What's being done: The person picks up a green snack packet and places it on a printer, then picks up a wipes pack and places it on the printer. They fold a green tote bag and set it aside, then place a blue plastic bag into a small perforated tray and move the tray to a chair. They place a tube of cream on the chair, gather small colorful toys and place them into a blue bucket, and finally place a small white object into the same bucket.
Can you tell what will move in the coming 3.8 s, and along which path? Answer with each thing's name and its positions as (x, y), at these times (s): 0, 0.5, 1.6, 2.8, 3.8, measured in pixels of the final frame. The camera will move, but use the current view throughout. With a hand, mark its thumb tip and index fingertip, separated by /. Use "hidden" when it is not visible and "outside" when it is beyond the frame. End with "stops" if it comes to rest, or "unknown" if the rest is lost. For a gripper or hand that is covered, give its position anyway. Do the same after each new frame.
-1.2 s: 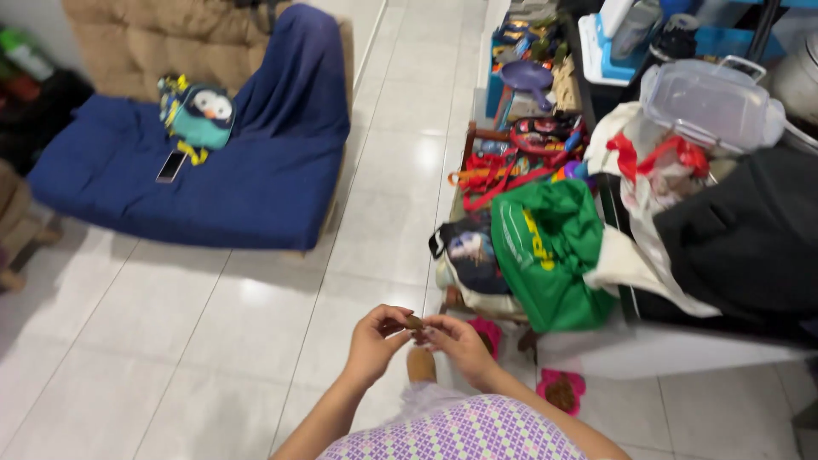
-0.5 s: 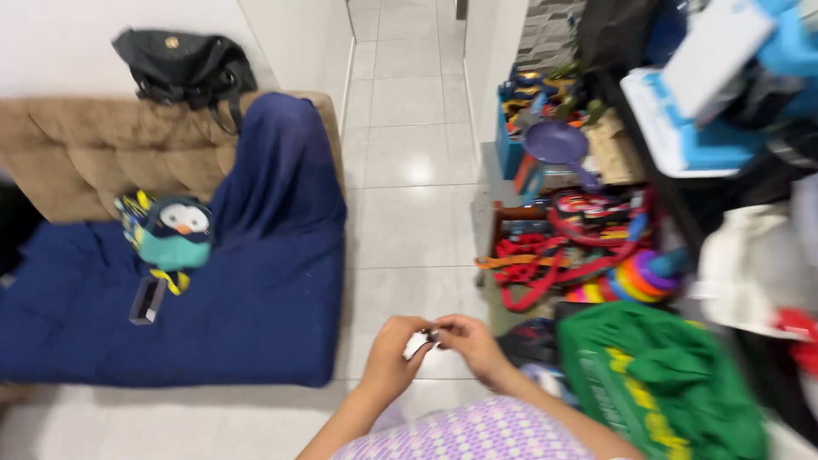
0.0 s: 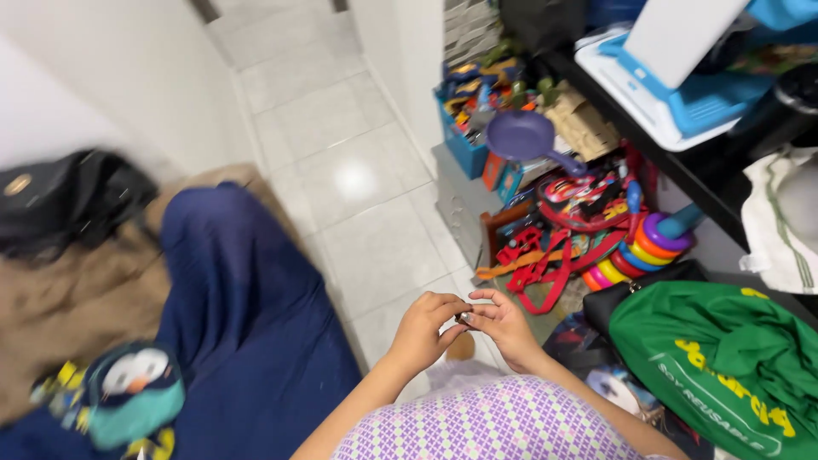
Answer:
small brown toy: (461, 316) (457, 141) hidden hidden hidden
left hand: (466, 326)/(469, 306) (460, 147)/(458, 129) (500, 107)/(515, 98) outside unknown
right hand: (466, 315)/(470, 293) (481, 147)/(481, 137) (519, 173)/(538, 167) outside unknown

